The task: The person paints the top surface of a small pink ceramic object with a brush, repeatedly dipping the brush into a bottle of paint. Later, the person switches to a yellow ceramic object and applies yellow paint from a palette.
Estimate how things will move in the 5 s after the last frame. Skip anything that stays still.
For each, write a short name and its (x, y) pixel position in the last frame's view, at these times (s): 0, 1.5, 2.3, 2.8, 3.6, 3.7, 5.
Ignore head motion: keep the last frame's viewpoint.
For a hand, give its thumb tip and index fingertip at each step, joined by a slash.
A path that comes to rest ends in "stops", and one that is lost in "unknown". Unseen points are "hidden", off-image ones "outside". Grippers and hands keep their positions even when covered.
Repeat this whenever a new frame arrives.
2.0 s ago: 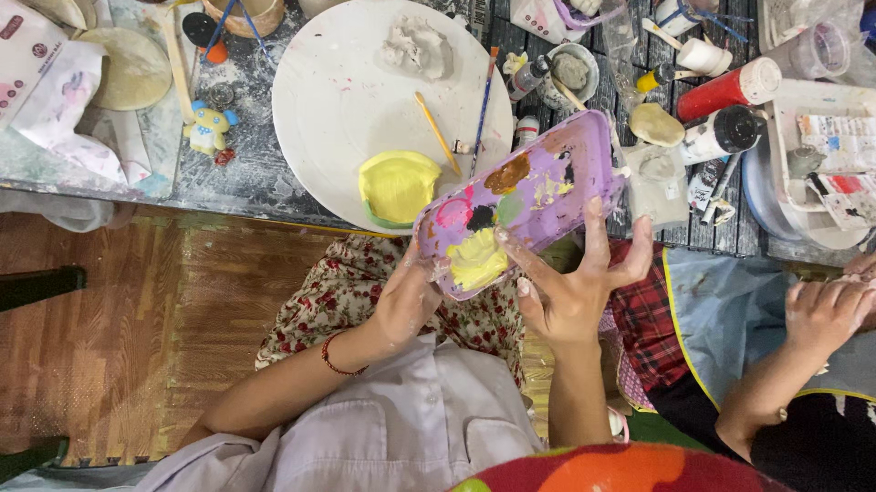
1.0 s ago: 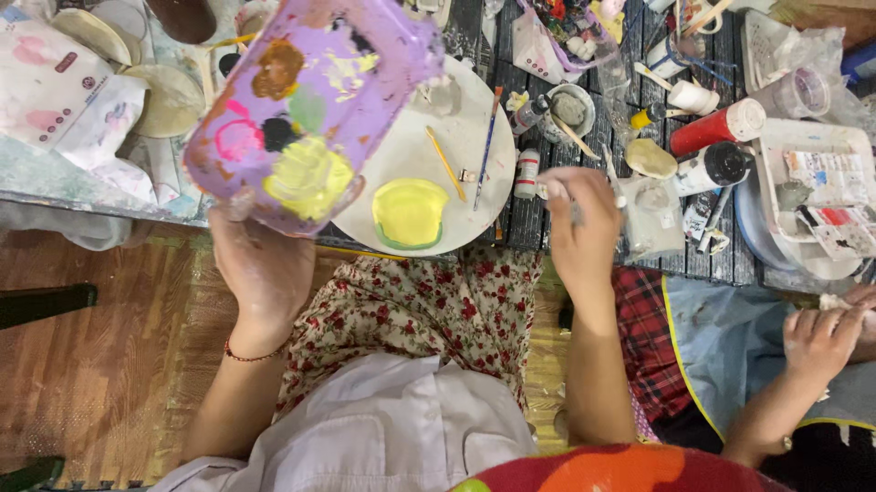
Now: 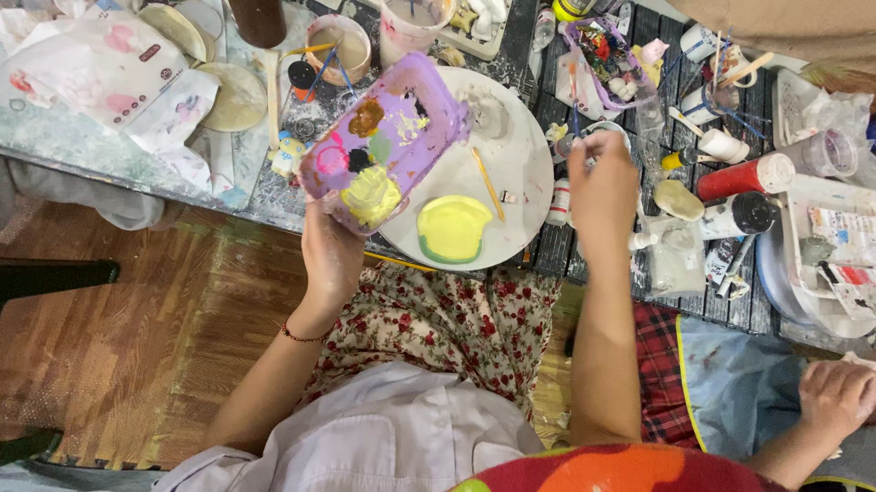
purple plastic paint palette: (385, 144) (391, 176) (535, 297) (535, 301) stops
blue-handled paintbrush: (575, 120) hidden (592, 357) (578, 355) (577, 354) (579, 353) (550, 392)
left hand: (321, 195)/(341, 171) (308, 197)/(325, 174) (446, 290)/(464, 262) (453, 301)/(461, 266) (454, 300)/(462, 268) (453, 298)/(466, 269) (437, 294)/(451, 268)
right hand: (575, 143)/(586, 149) (599, 47)/(568, 48) (643, 399)/(642, 379) (629, 380)/(618, 371) (631, 372)/(622, 374) (625, 371)/(620, 370) (576, 422)/(562, 403)

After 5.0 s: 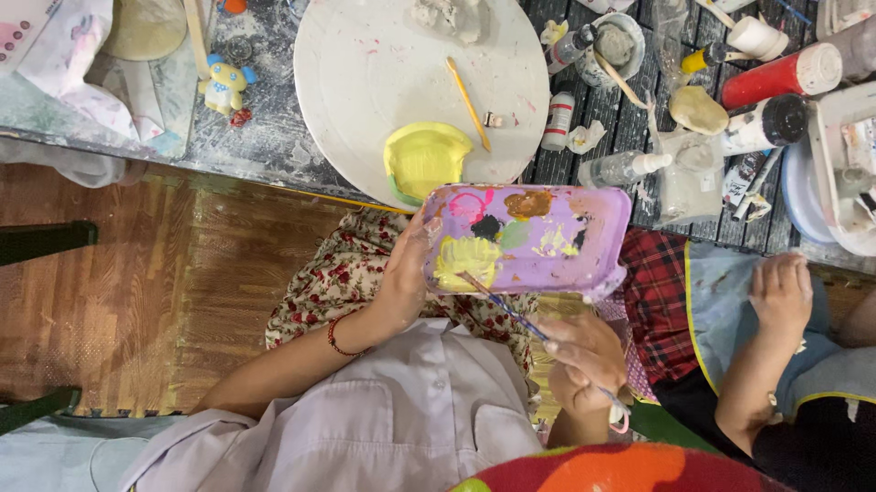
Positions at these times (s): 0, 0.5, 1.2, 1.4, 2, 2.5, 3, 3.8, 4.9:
purple plastic paint palette: (527, 239) (526, 242) (522, 233) (517, 236) (515, 232) (518, 231) (517, 234) (507, 209) (322, 8)
blue-handled paintbrush: (542, 338) (542, 342) (563, 351) (556, 351) (557, 309) (569, 306) (591, 320) (543, 296) outside
left hand: (419, 232)/(437, 201) (419, 234)/(436, 204) (434, 240)/(452, 201) (440, 250)/(460, 207) (437, 247)/(457, 205) (430, 253)/(443, 207) (431, 251)/(447, 207) (390, 221)/(398, 179) (197, 12)/outside
right hand: (574, 360)/(559, 342) (576, 392)/(566, 369) (578, 383)/(571, 359) (574, 374)/(569, 348) (597, 317)/(581, 305) (609, 307)/(596, 305) (629, 319)/(611, 319) (580, 318)/(582, 298) outside

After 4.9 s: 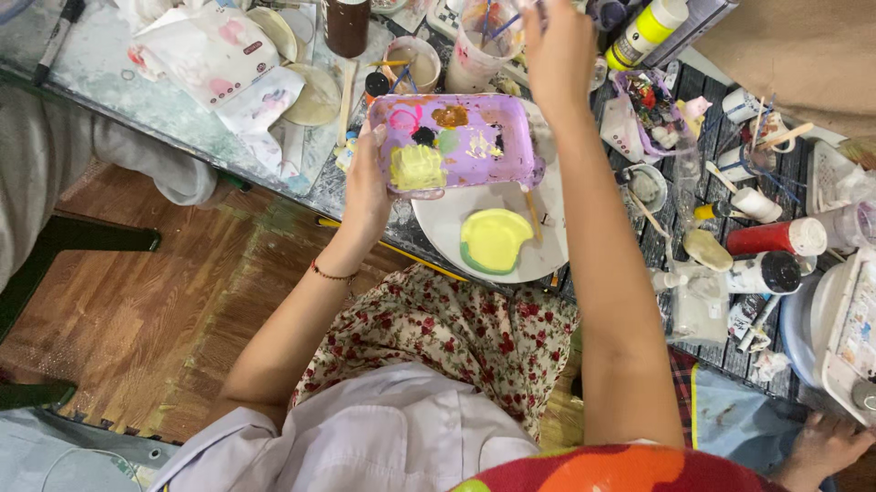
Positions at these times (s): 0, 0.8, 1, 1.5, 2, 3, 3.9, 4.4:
purple plastic paint palette: (453, 142) (533, 236) (552, 289) (576, 345) (576, 352) (581, 360) stops
blue-handled paintbrush: (517, 18) (575, 301) (585, 383) (604, 427) (599, 437) (613, 452) (606, 442) (615, 452)
left hand: (376, 130)/(381, 103) (443, 221)/(458, 191) (463, 263)/(478, 234) (483, 307)/(500, 287) (490, 315)/(504, 292) (504, 318)/(520, 294) stops
right hand: (531, 8)/(542, 6) (621, 319)/(615, 315) (624, 400)/(616, 388) (660, 449)/(651, 437) (620, 453)/(615, 442) (625, 467)/(619, 459) (634, 472)/(632, 456) (639, 478)/(643, 465)

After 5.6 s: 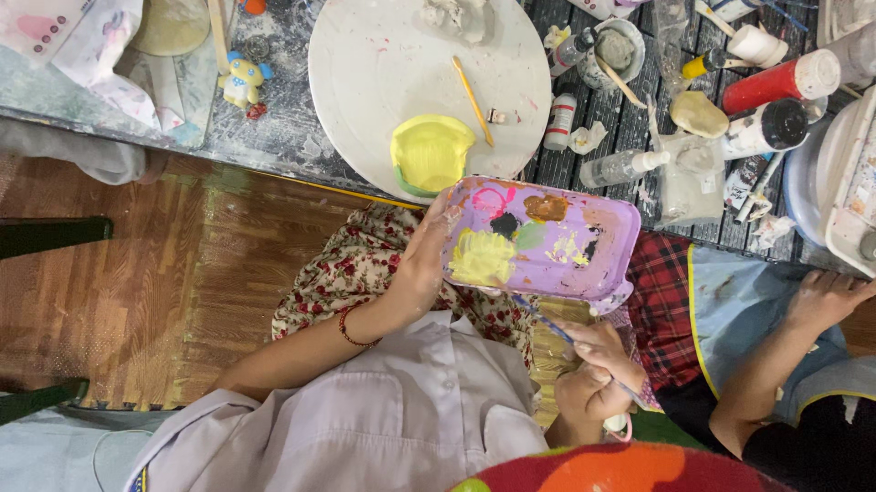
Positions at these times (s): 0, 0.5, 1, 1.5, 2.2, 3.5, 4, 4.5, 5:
purple plastic paint palette: (539, 239) (539, 244) (535, 241) (534, 241) (523, 230) (528, 234) stops
blue-handled paintbrush: (572, 343) (577, 339) (590, 335) (584, 336) (563, 321) (551, 353) (563, 344) (552, 348) (556, 351)
left hand: (440, 227)/(452, 196) (444, 236)/(454, 202) (437, 227)/(447, 195) (440, 228)/(450, 192) (455, 242)/(472, 197) (436, 229)/(447, 193) stops
right hand: (601, 362)/(590, 343) (644, 339)/(635, 319) (704, 315)/(702, 298) (660, 328)/(665, 310) (614, 326)/(602, 322) (719, 301)/(725, 291) (593, 374)/(576, 344) (570, 371)/(575, 352) (630, 351)/(631, 329)

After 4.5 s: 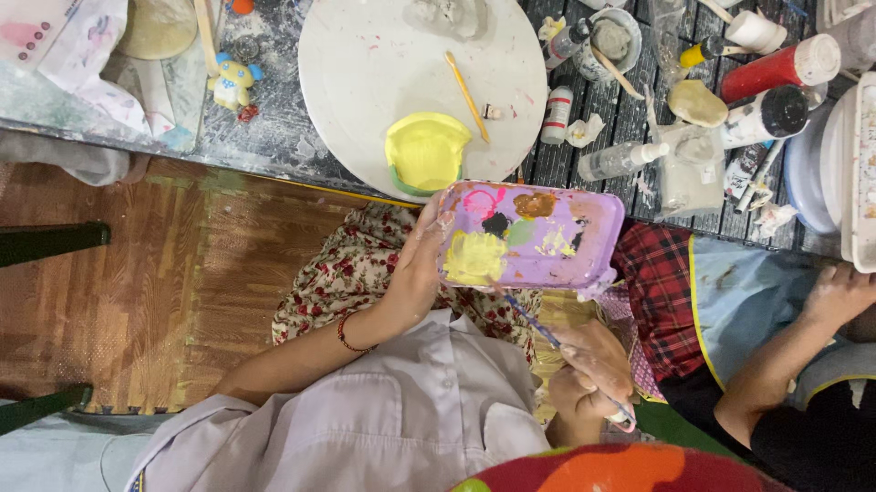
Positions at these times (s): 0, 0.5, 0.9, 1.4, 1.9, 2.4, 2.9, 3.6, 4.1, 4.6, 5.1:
purple plastic paint palette: (530, 236) (530, 237) (525, 232) (535, 240) (534, 241) (528, 237) (526, 233) (536, 225) (445, 73) (297, 29) (293, 10)
blue-handled paintbrush: (558, 346) (562, 348) (554, 350) (560, 319) (575, 321) (582, 310) (579, 331) (572, 351) (640, 275) (532, 235) (508, 167)
left hand: (439, 227)/(448, 196) (440, 227)/(448, 196) (441, 222)/(452, 188) (439, 226)/(450, 193) (438, 228)/(454, 196) (437, 226)/(452, 193) (437, 230)/(446, 191) (461, 233)/(474, 193) (315, 119)/(322, 60) (223, 99)/(256, 72) (342, 140)/(218, 119)
right hand: (577, 369)/(582, 350) (635, 346)/(636, 325) (566, 373)/(565, 348) (595, 340)/(588, 327) (613, 336)/(610, 326) (626, 323)/(611, 318) (609, 351)/(612, 338) (850, 245)/outside (805, 236)/(810, 230) (548, 244)/(566, 240) (525, 171)/(538, 172)

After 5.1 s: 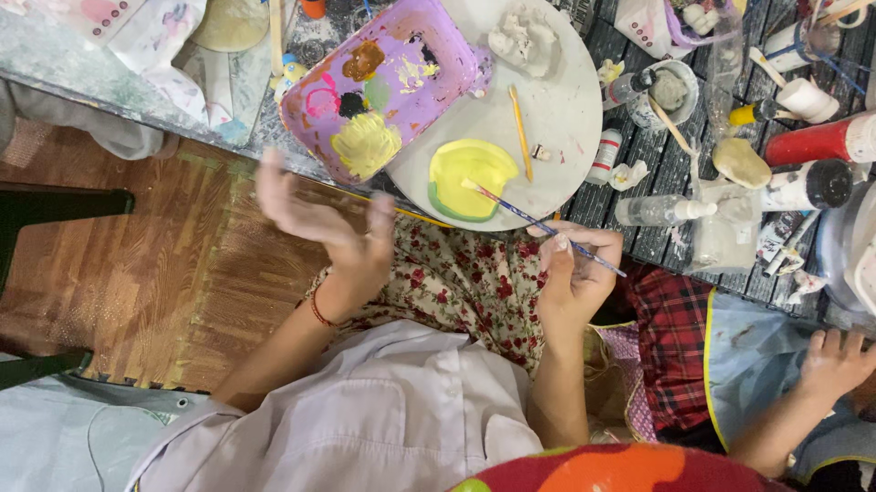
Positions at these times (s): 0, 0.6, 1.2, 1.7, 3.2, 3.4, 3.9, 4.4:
blue-handled paintbrush: (545, 228) (544, 212) (554, 224) (524, 237) (502, 265) (517, 253) (540, 273) (521, 270)
left hand: (395, 188)/(289, 164) (491, 221)/(457, 144) (494, 224)/(450, 143) (497, 226)/(456, 149) (496, 232)/(465, 151) (497, 232)/(464, 154) stops
right hand: (561, 236)/(573, 238) (551, 217)/(566, 217) (555, 226)/(573, 229) (518, 249)/(534, 247) (506, 271)/(518, 267) (518, 268)/(529, 268) (539, 272)/(550, 275) (528, 278)/(537, 277)

